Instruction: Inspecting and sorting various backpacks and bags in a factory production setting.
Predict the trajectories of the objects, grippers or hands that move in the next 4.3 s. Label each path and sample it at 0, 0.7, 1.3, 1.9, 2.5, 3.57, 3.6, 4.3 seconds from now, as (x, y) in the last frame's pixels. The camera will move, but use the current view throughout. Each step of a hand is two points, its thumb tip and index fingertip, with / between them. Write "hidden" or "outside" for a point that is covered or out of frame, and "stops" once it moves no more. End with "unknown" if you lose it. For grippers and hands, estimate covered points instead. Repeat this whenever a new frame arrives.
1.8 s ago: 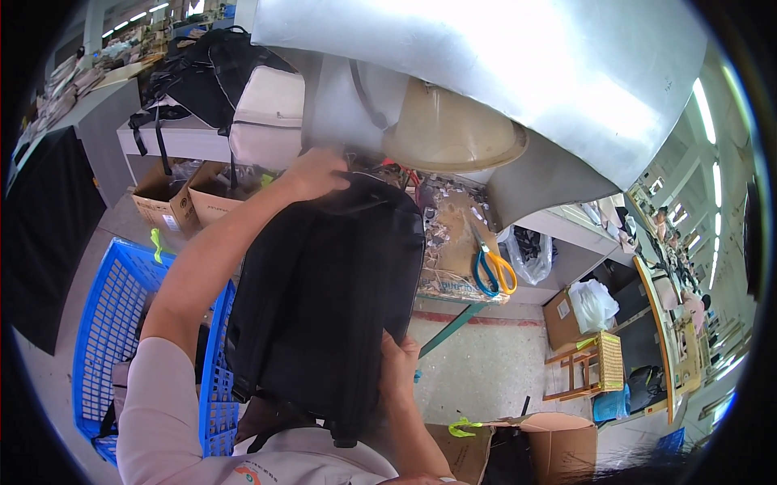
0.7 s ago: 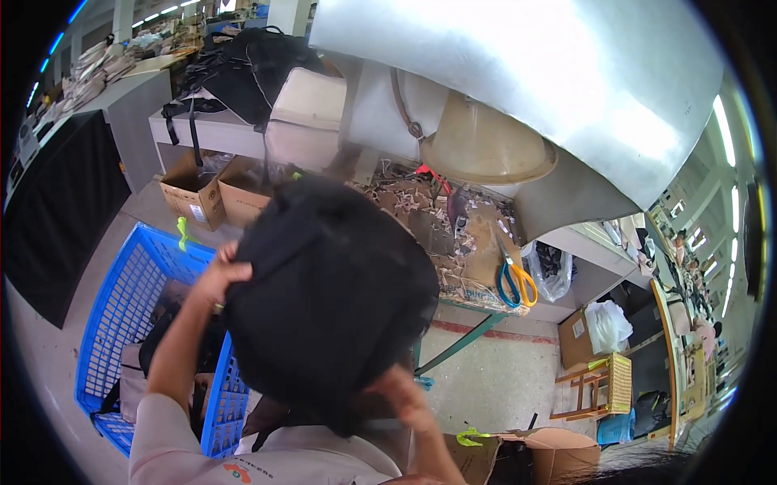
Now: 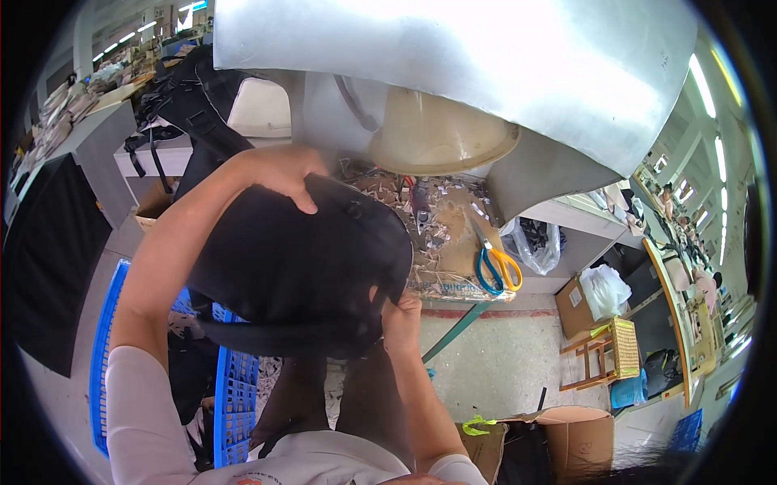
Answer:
black and beige backpack panel: (297, 261) (312, 258) (155, 338) (231, 302) (319, 291) (341, 292) (341, 293) (345, 308)
left hand: (306, 213)/(317, 197) (334, 218)/(347, 203) (130, 314)/(134, 291) (155, 274)/(123, 240) (235, 239)/(230, 213) (260, 234)/(254, 209) (261, 236)/(254, 211) (263, 259)/(256, 233)
right hand: (375, 289)/(376, 295) (385, 302)/(384, 300) (219, 420)/(217, 354) (309, 347)/(297, 313) (412, 315)/(398, 297) (437, 320)/(424, 299) (438, 322)/(425, 301) (445, 340)/(432, 317)

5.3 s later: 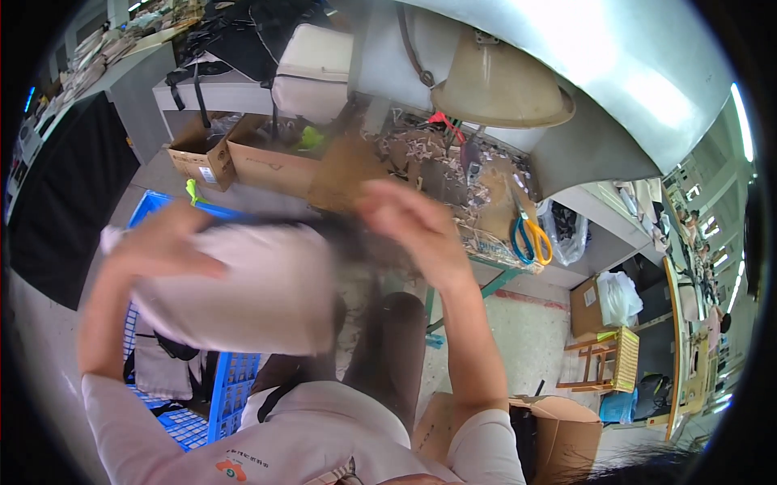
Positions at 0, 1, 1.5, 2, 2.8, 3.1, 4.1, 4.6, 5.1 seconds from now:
black and beige backpack panel: (231, 289) (342, 223) (359, 215) (359, 215) (358, 215) (355, 216) (144, 332) stops
black and beige backpack panel: hidden hidden hidden hidden hidden hidden (531, 456) (509, 452) (520, 457)
left hand: (215, 276)/(215, 235) (252, 249)/(263, 224) (276, 238)/(288, 220) (274, 241)/(285, 224) unknown
right hand: (380, 227)/(373, 201) (445, 248)/(447, 241) (455, 225)/(459, 224) (458, 234)/(460, 223) (459, 223)/(464, 215) (464, 224)/(470, 216) (526, 386)/(528, 382) (472, 462)/(470, 466) (503, 463)/(500, 467)

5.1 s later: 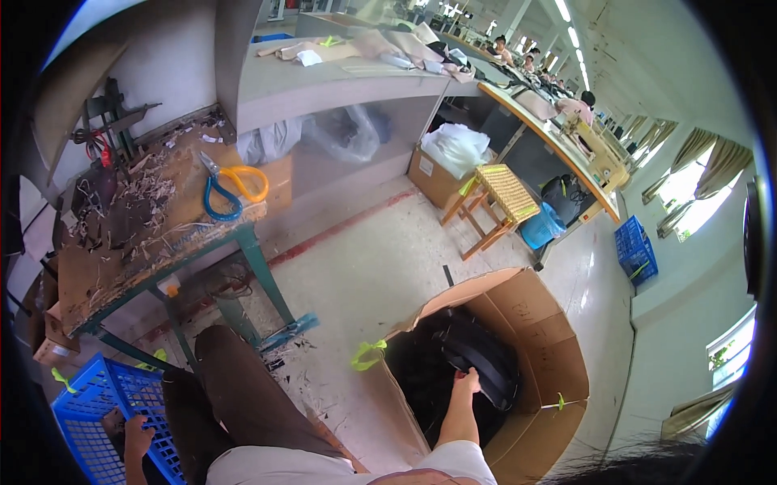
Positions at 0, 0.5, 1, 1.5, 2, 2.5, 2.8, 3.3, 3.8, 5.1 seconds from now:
black and beige backpack panel: (480, 354) (505, 363) (215, 478) hidden (74, 397) (83, 345) (82, 337) (81, 339) (79, 351) (91, 408)
left hand: (149, 434)/(141, 424) (177, 379)/(175, 365) (131, 252)/(148, 207) (59, 353)/(54, 327) (45, 303)/(44, 302) (64, 244)/(64, 238) (67, 240)/(66, 231) (66, 231)/(65, 235) (65, 258)/(65, 245) (93, 404)/(81, 378)
right hand: (471, 367)/(474, 371) (473, 393)/(478, 394) outside outside/(291, 482) (147, 356)/(156, 345) (147, 301)/(152, 299) (152, 294)/(158, 295) (158, 297)/(162, 295) (173, 328)/(170, 318) (127, 331)/(122, 318)

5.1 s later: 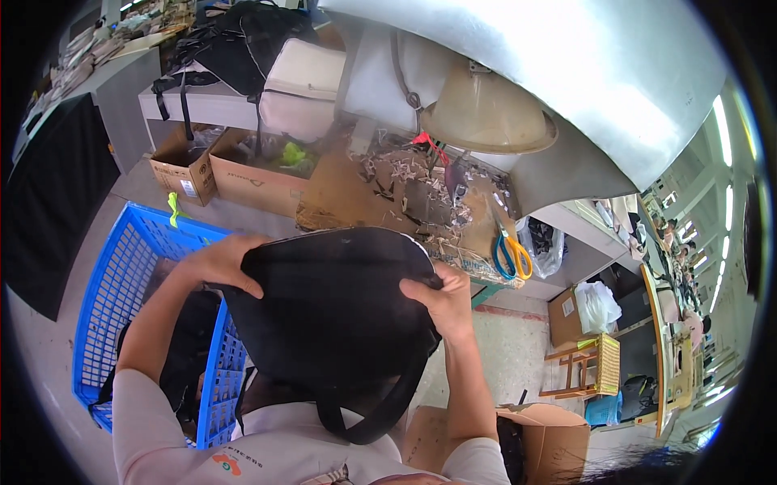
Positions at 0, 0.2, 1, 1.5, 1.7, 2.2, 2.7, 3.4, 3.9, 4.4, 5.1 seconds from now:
black and beige backpack panel: (334, 313) (323, 294) (338, 197) (325, 226) (249, 259) (185, 318) (277, 260) (376, 260) (385, 263) (392, 273) (391, 280)
left hand: (263, 284)/(270, 257) (253, 254)/(255, 234) (328, 118)/(342, 95) (289, 160)/(294, 136) (174, 239)/(178, 216) (191, 287)/(186, 286) (187, 239)/(186, 219) (298, 210)/(300, 193) (314, 206)/(318, 190) (327, 223)/(330, 206) (306, 248)/(300, 213)
right hand: (402, 286)/(404, 274) (408, 270)/(411, 268) (427, 237)/(426, 233) (416, 261)/(416, 255) (353, 261)/(376, 239) (199, 383)/(174, 317) (383, 297)/(397, 265) (470, 319)/(479, 298) (471, 323)/(479, 304) unknown

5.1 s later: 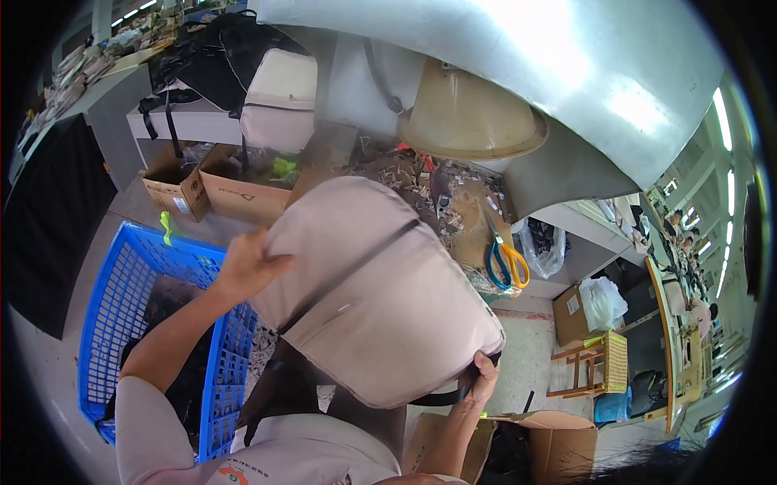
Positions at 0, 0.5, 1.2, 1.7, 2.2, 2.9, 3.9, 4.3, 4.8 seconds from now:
black and beige backpack panel: (376, 293) (207, 321) (255, 256) (315, 242) (322, 248) (333, 256) (351, 266) (348, 265) (179, 278)
left hand: (286, 266)/(279, 229) (152, 279)/(150, 240) (141, 274)/(162, 255) (208, 250)/(220, 235) (216, 252)/(233, 237) (230, 265)/(248, 249) unknown
right hand: (479, 355)/(487, 331) (283, 258)/(310, 205) (400, 300)/(402, 290) (442, 270)/(442, 263) (450, 270)/(450, 261) (460, 284)/(462, 277) (473, 292)/(476, 287) (475, 290)/(477, 285) (344, 328)/(345, 318)

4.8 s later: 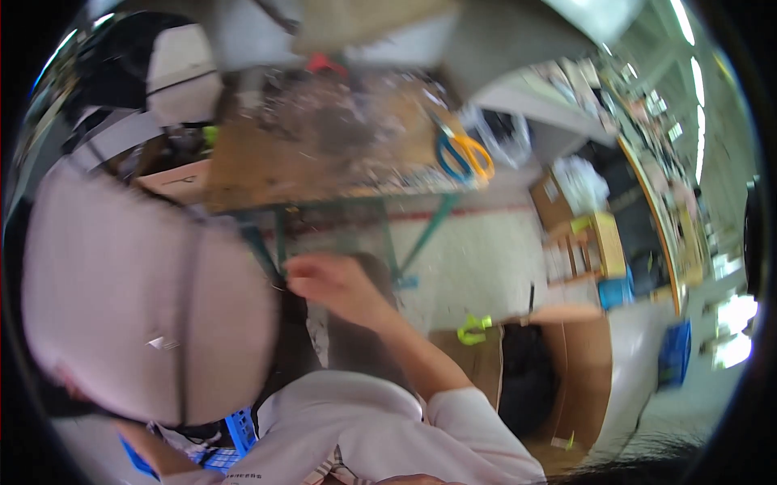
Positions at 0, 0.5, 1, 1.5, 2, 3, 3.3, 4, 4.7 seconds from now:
black and beige backpack panel: (146, 297) (107, 357) (143, 416) stops
black backpack panel: (528, 376) (528, 376) (528, 376) (554, 363) (574, 378) (330, 243) (280, 222) (287, 217) (247, 234)
left hand: (103, 384)/(104, 371) (80, 370)/(71, 361) (174, 362)/(169, 349) (203, 333)/(204, 319) (391, 311)/(396, 290) (233, 214)/(249, 172) (223, 115)/(217, 114) (257, 104)/(250, 95) (170, 265)/(165, 230)
right hand: (298, 282)/(297, 271) (525, 337)/(524, 335) (471, 399)/(474, 403) (523, 422)/(517, 425) (609, 440)/(621, 422) (417, 316)/(406, 279) (326, 247)/(327, 242) (336, 225)/(332, 217) (319, 333)/(327, 324)

